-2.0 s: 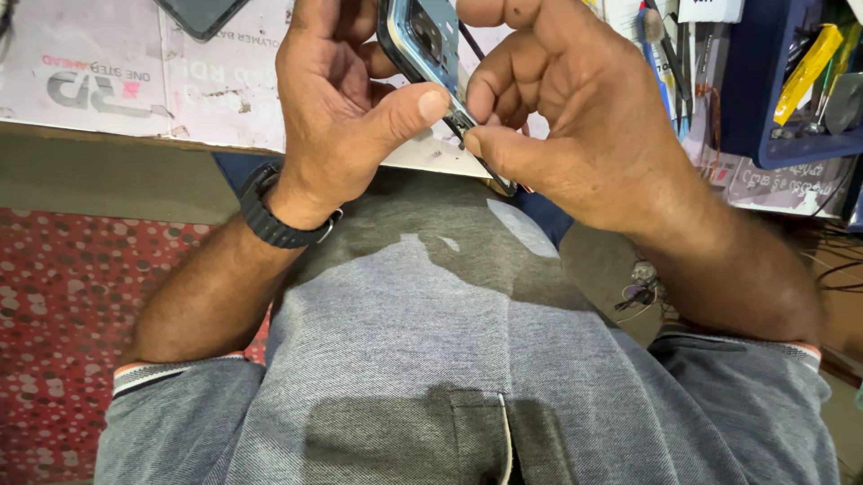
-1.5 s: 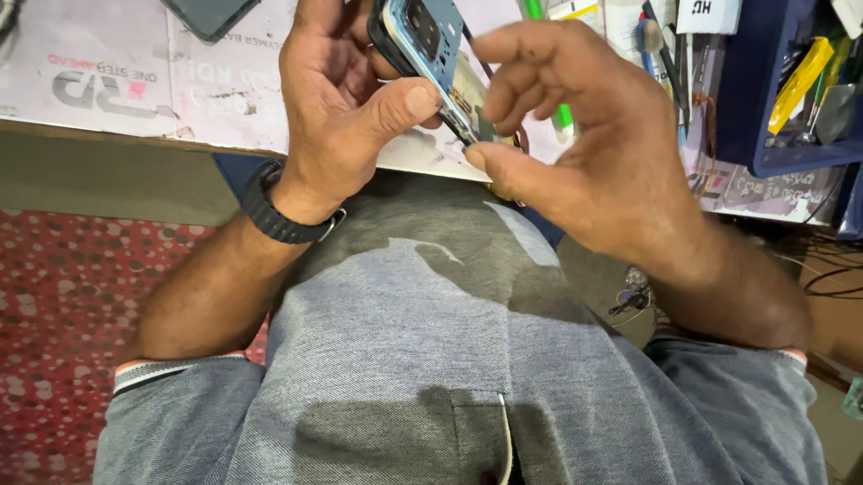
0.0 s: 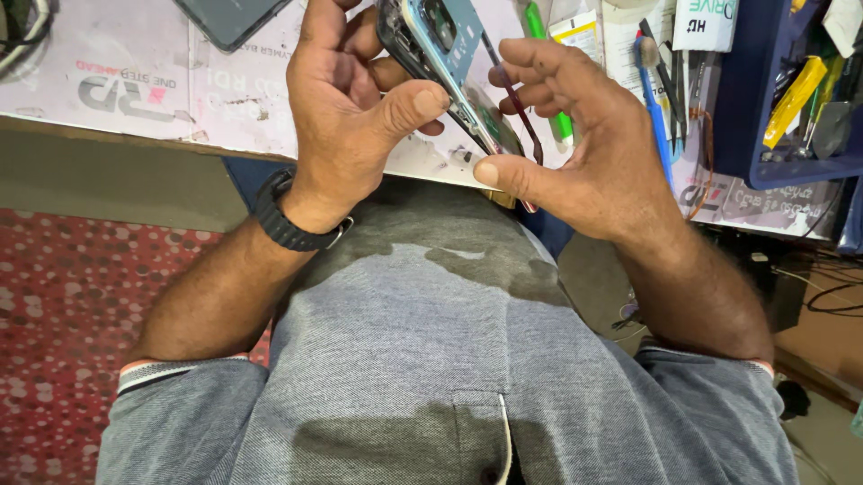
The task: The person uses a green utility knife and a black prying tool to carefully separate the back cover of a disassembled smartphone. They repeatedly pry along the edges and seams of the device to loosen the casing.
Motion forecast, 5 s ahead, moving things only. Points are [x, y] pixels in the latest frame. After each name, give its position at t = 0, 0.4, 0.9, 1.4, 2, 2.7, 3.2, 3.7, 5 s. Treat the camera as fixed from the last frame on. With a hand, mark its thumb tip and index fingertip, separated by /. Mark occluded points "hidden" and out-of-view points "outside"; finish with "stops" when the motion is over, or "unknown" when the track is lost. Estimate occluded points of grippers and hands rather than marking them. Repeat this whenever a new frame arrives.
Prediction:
opened blue and red smartphone: [458, 84] [462, 85] [464, 88] [464, 93] [468, 95] [468, 99] [405, 76] [366, 70] [461, 83]
small yellow-green screwdriver: hidden hidden hidden hidden hidden hidden [621, 138] [621, 138] [634, 153]
left hand: [436, 100]/outside [437, 102]/outside [442, 102]/outside [445, 107]/outside [446, 116]/outside [441, 88]/[417, 0] [360, 90]/[324, 13] [352, 96]/[343, 62] [433, 86]/[418, 30]
right hand: [481, 176]/[513, 57] [480, 178]/[506, 56] [482, 187]/[494, 70] [480, 194]/[492, 79] [484, 201]/[495, 77] [491, 188]/[494, 87] [658, 103]/[676, 93] [573, 238]/[574, 224] [667, 155]/[631, 137]

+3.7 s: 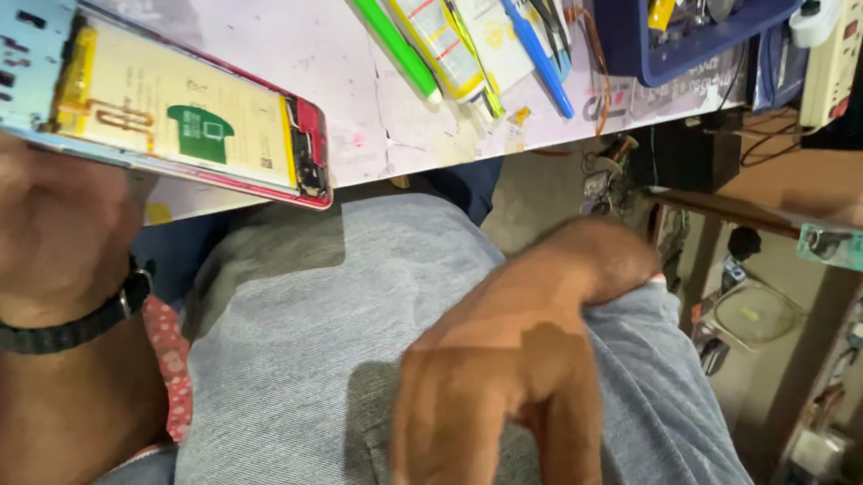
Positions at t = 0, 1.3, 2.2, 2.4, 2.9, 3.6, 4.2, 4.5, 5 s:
opened blue and red smartphone: [115, 94] [188, 92] [147, 79] [157, 72] [162, 81] [179, 79] [188, 82] [220, 107] [233, 108]
black flat prying tool: [550, 20] [550, 20] [550, 20] [550, 20] [550, 20] outside outside [333, 60] [281, 67]
small yellow-green screwdriver: [480, 70] [463, 100] [618, 15] [517, 59] [468, 82] [468, 82] [468, 82] [468, 82] hidden
left hand: [106, 137]/[81, 94] [136, 114]/[98, 34] [92, 130]/outside [66, 106]/[30, 42] [112, 112]/[42, 75] [127, 121]/[65, 50] [118, 124]/outside [162, 141]/outside [176, 133]/[122, 21]
right hand: [441, 215]/[431, 202] [479, 102]/[428, 93] outside [503, 54]/[521, 36] [529, 61]/[540, 28] [546, 5]/outside outside [375, 45]/[371, 0] [330, 45]/[332, 43]

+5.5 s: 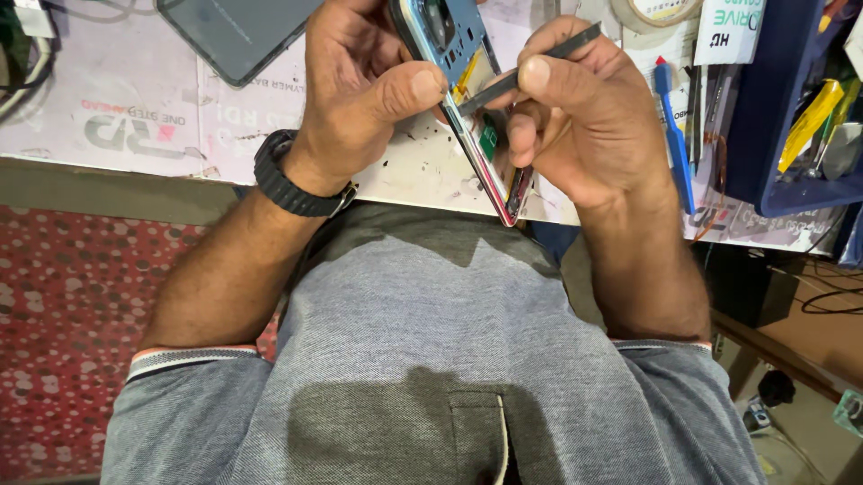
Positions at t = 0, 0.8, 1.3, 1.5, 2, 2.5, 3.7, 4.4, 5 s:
opened blue and red smartphone: [468, 94] [474, 81] [464, 84] [463, 74] [469, 73] [472, 48] [445, 61] [434, 65] [429, 70]
black flat prying tool: [529, 71] [530, 63] [519, 64] [520, 61] [534, 56] [581, 99] [514, 153] [481, 118] [492, 109]
left hand: [430, 81]/outside [439, 62]/outside [434, 57]/outside [437, 48]/outside [440, 38]/outside [431, 11]/outside outside outside outside
right hand: [547, 61]/[539, 76] [547, 53]/[538, 66] [541, 50]/[532, 70] [543, 48]/[535, 68] [559, 44]/[542, 58] [479, 185]/[532, 75] [529, 165]/[530, 127] [488, 131]/[494, 111] [518, 120]/[509, 100]

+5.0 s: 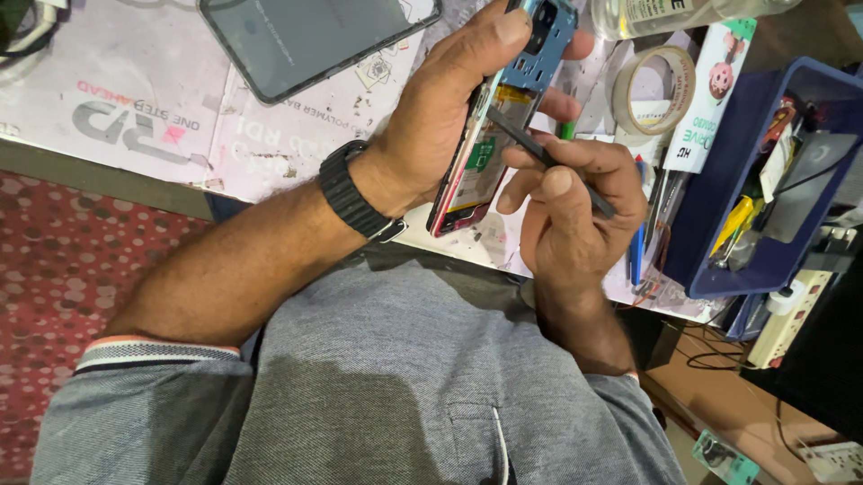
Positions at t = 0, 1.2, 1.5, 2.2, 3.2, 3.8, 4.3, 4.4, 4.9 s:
opened blue and red smartphone: [502, 115] [511, 108] [511, 108] [515, 109] [514, 111] [512, 112] [524, 121] stops
black flat prying tool: [550, 162] [546, 164] [541, 163] [550, 163] [542, 165] [541, 167] [529, 186] stops
left hand: [503, 29]/[556, 18] [488, 15]/[570, 29] [484, 15]/[562, 27] [486, 19]/[567, 30] [487, 18]/[570, 36] [496, 17]/[571, 36] [494, 20]/[582, 47] [493, 19]/[580, 51] [486, 10]/[580, 70]
right hand: [565, 175]/[556, 155] [551, 184]/[551, 154] [547, 187]/[543, 159] [553, 185]/[552, 151] [547, 188]/[544, 154] [545, 188]/[544, 165] [507, 193]/[536, 158] [505, 198]/[537, 165] [514, 206]/[545, 175]

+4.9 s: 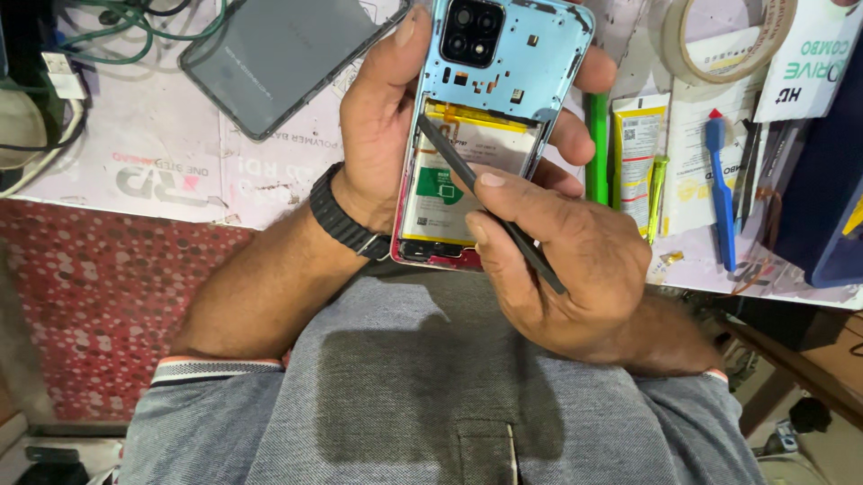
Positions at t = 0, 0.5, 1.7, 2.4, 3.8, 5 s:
opened blue and red smartphone: [485, 124] [489, 126] [472, 116] [454, 119] stops
black flat prying tool: [492, 203] [494, 205] [535, 196] [529, 182] [523, 169] [541, 179]
left hand: [408, 4]/[552, 44] [409, 3]/[554, 40] [438, 36]/[527, 5] [426, 44]/outside [421, 50]/outside [446, 54]/outside
right hand: [483, 222]/[506, 189] [476, 216]/[502, 185] [535, 208]/[538, 173] [544, 203]/[543, 166] [534, 189]/[531, 165] [551, 219]/[557, 180]

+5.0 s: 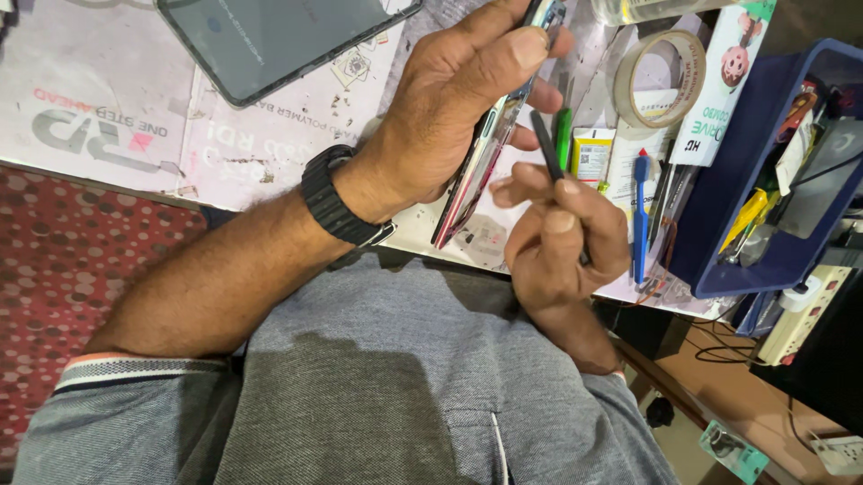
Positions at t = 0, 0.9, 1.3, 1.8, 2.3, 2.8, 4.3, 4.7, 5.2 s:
opened blue and red smartphone: [496, 121] [489, 122] [500, 95] [535, 69] [550, 84] [564, 73] [518, 91] [546, 87] [562, 89]
black flat prying tool: [558, 182] [574, 122] [566, 123] [574, 116] [635, 192] [600, 156] hidden [710, 194] [710, 194]
left hand: [517, 54]/outside [513, 64]/[548, 30] [503, 35]/outside [553, 140]/outside [553, 166]/outside [563, 163]/outside [517, 156]/[532, 86] [540, 142]/[562, 14] [547, 169]/outside
right hand: [564, 218]/[573, 184] [501, 169]/[581, 117] [459, 190]/[576, 102] [486, 200]/[579, 101] [639, 220]/[663, 171] [602, 181]/[603, 154] [692, 193]/[698, 167] [624, 191]/[650, 177] [585, 160]/[603, 162]

